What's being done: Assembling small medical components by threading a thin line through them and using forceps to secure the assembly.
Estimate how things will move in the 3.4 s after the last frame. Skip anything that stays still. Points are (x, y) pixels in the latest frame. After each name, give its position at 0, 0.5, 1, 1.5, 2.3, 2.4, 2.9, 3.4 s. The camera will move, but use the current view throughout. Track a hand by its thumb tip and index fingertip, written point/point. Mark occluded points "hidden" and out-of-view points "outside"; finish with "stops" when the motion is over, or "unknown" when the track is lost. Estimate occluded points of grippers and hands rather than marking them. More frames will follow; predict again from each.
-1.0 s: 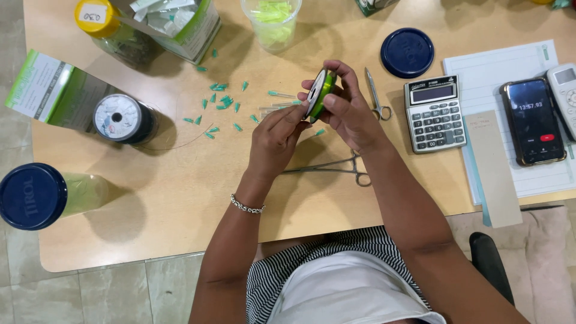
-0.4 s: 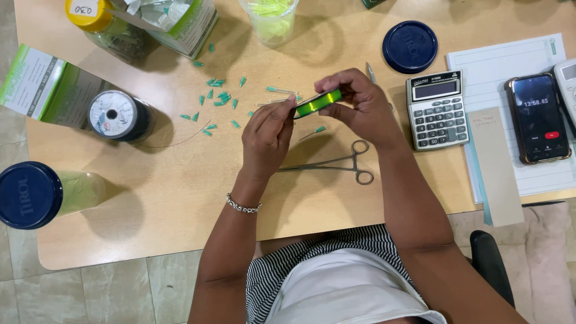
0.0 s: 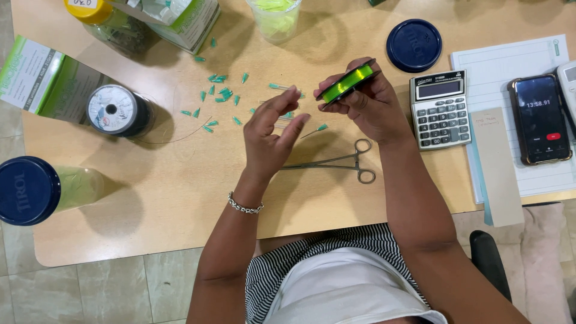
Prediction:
black spool of neon green line: (348, 84) (344, 90) (348, 78) (364, 68) (374, 59) (381, 52) (392, 43) (362, 60)
left hand: (306, 116)/(293, 90) (315, 120)/(302, 98) (253, 99)/(256, 101) (300, 118)/(285, 93) (172, 129)/(179, 137) (107, 158)/(127, 153) outside/(14, 270) (103, 166)/(60, 160)
right hand: (348, 95)/(350, 74) (347, 99)/(334, 89) (350, 92)/(345, 80) (366, 83)/(358, 66) (381, 69)/(379, 46) (384, 64)/(382, 44) (386, 62)/(390, 43) (357, 78)/(363, 54)

